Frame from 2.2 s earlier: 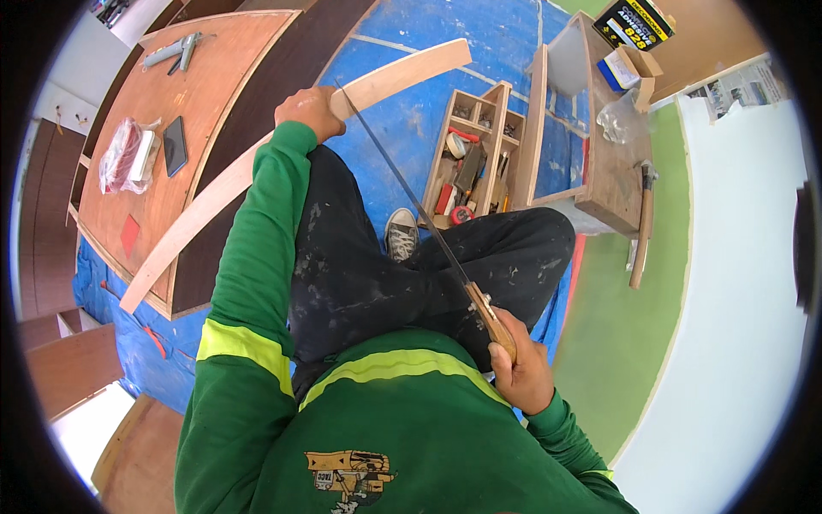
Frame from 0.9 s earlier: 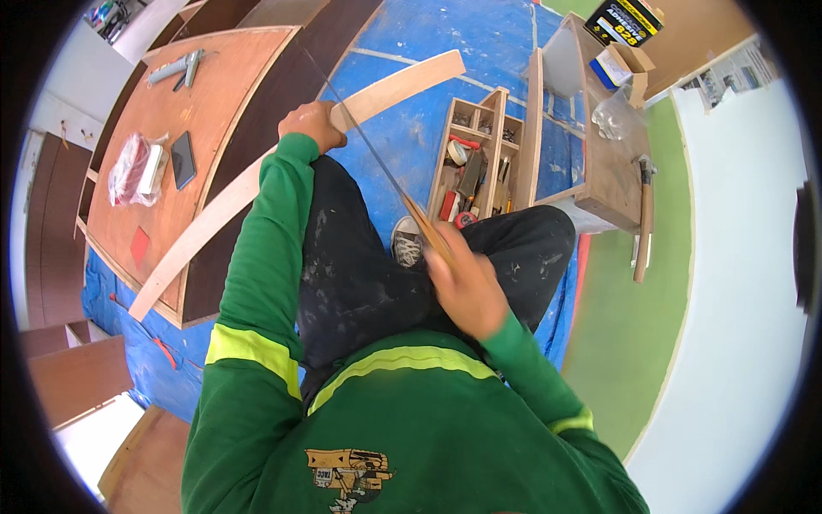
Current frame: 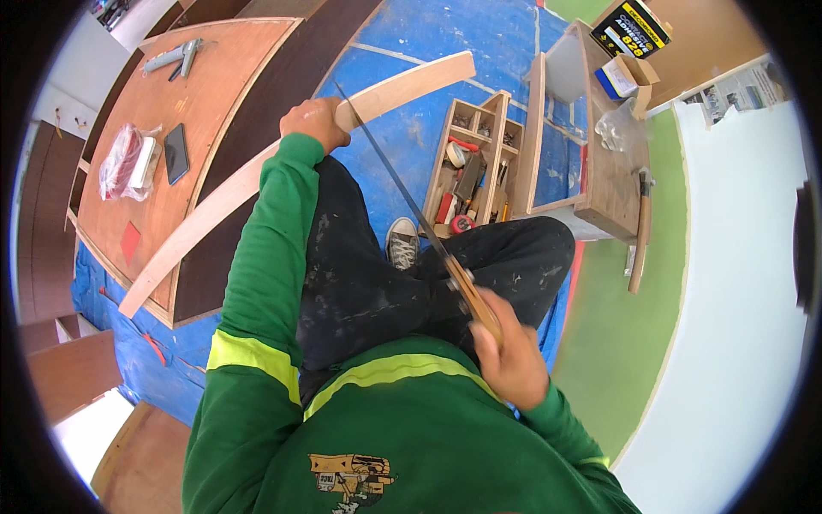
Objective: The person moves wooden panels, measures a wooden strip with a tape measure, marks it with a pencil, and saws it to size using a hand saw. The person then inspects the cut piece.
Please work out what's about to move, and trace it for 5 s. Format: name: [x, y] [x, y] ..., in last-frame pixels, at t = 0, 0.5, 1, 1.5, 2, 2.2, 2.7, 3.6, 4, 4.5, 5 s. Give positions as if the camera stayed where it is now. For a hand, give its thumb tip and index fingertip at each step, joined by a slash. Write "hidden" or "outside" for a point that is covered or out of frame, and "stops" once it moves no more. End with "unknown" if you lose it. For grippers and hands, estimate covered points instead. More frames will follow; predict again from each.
hand saw with wooden handle: [421, 218] [349, 91] [373, 140] [412, 201] [347, 87] [367, 129] [363, 106] [384, 139] [497, 116] [566, 153] [435, 133]
long pale wooden strip: [267, 159] [267, 155] [264, 160] [266, 160] [262, 160] [262, 162] [266, 160] [214, 204] [205, 192] [157, 258] [164, 251]
left hand: [343, 140]/[338, 115] [345, 134]/[341, 108] [345, 141]/[340, 115] [345, 141]/[340, 116] [347, 139]/[343, 114] [348, 143]/[345, 117] [355, 142]/[351, 115] [349, 149]/[345, 122] [321, 135]/[313, 103] [237, 225]/[235, 187] [301, 257]/[285, 239]
right hand: [468, 321]/[475, 280] [386, 167]/[395, 145] [425, 231]/[430, 201] [465, 300]/[469, 264] [382, 154]/[389, 136] [407, 212]/[416, 182] [398, 183]/[405, 158] [412, 205]/[415, 185] [522, 187]/[519, 171] [589, 241]/[584, 225] [465, 172]/[471, 163]

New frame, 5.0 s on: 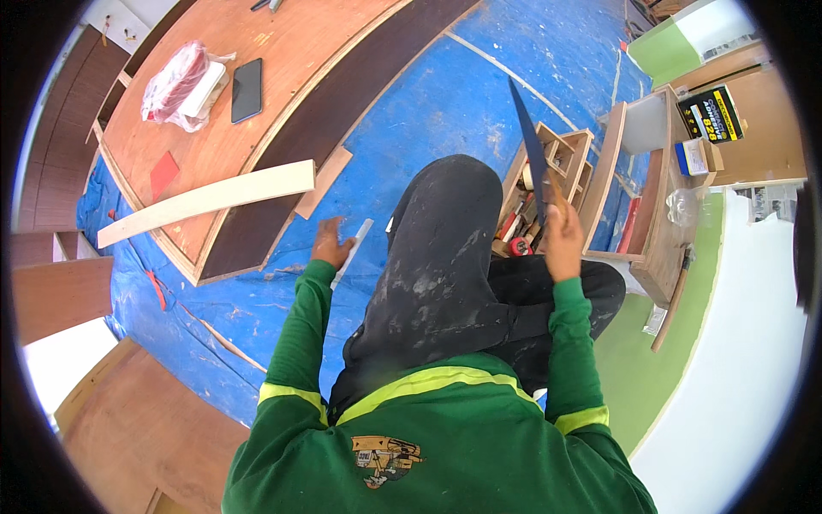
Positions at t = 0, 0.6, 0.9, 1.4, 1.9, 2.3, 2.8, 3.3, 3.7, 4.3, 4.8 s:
hand saw with wooden handle: [536, 161] [472, 153] [470, 152] [478, 149] stops
short pale wooden piece: [325, 179] [340, 188] [368, 206] [461, 167] [539, 186] [543, 191] [521, 129] [538, 139] [544, 206] [567, 213] [548, 209]
left hand: [353, 238]/[341, 214] [341, 215]/[319, 199] [370, 241]/[357, 216] [421, 203]/[420, 151] [486, 195]/[525, 157] [521, 211]/[551, 178] [521, 173]/[523, 127] [527, 181]/[536, 131] [525, 234]/[521, 199] [548, 250]/[545, 215] [525, 237]/[521, 195]
right hand: [554, 207]/[557, 199] [447, 211]/[461, 185] [450, 212]/[459, 196] [546, 122]/[525, 124] [599, 169]/[578, 177] [561, 172]/[541, 183] [469, 224]/[472, 224] [480, 220]/[482, 220] [590, 188]/[559, 178] [583, 194]/[569, 188] [530, 196]/[521, 190]

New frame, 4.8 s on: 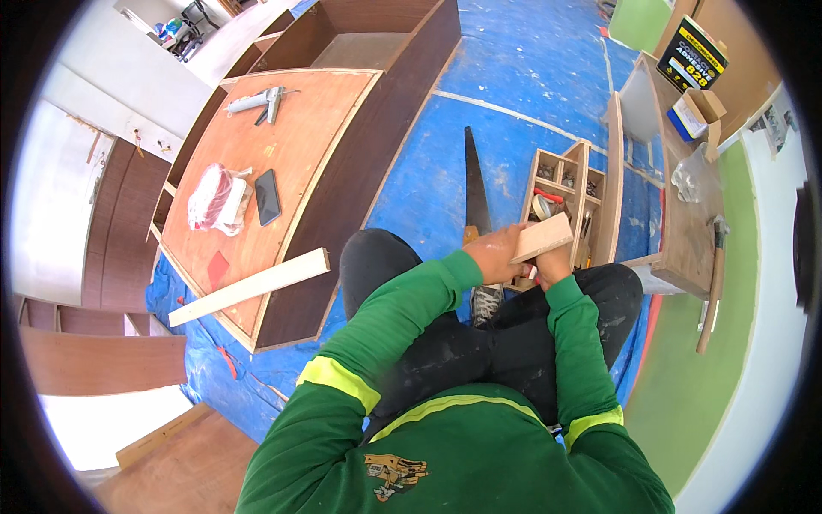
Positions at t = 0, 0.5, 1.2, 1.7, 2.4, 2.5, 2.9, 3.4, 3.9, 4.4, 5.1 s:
hand saw with wooden handle: [477, 197] [477, 197] [477, 197] [477, 197] [477, 197] [477, 197] [477, 197] [477, 197] [478, 208] [433, 209] [515, 207]
short pale wooden piece: [539, 239] [521, 263] [515, 263] [513, 263] [514, 264] [515, 263] [521, 267] [529, 231] [401, 120] [354, 144] [367, 133]
left hand: [528, 271]/[519, 232] [492, 280]/[494, 252] [490, 283]/[489, 255] [486, 283]/[488, 249] [486, 281]/[489, 250] [487, 281]/[489, 251] [492, 282]/[496, 255] [499, 256]/[498, 219] [433, 133]/[414, 130] [386, 167]/[359, 170] [382, 144]/[371, 140]
right hand: [532, 229]/[523, 225] [501, 276]/[503, 265] [498, 277]/[494, 265] [490, 277]/[489, 263] [489, 277]/[489, 266] [489, 277]/[489, 266] [487, 276]/[486, 267] [481, 241]/[492, 229] [485, 234]/[496, 234] [416, 247]/[419, 247] [377, 297]/[380, 289]

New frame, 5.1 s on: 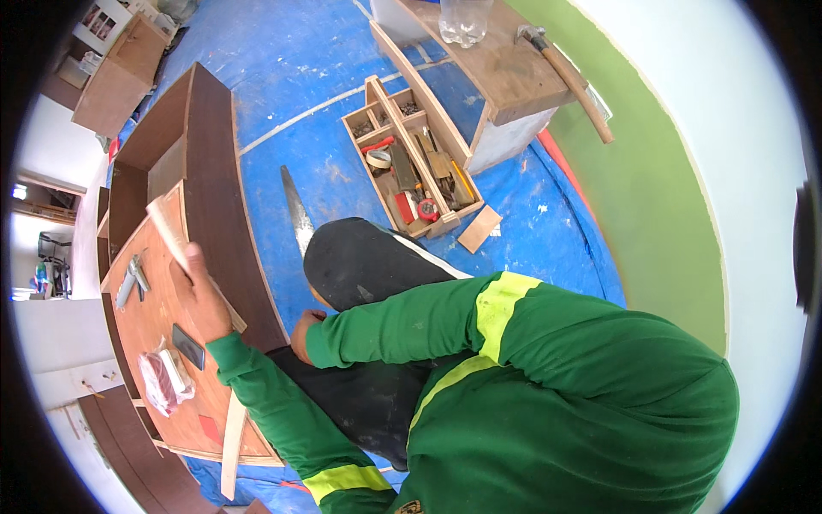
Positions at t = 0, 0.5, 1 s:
short pale wooden piece: [180, 251] [278, 234] [285, 239]
left hand: [190, 250]/[191, 251] [304, 248]/[277, 245] [307, 255]/[282, 250]
right hand: [319, 347]/[316, 338] [322, 369]/[315, 359] [329, 376]/[315, 368]

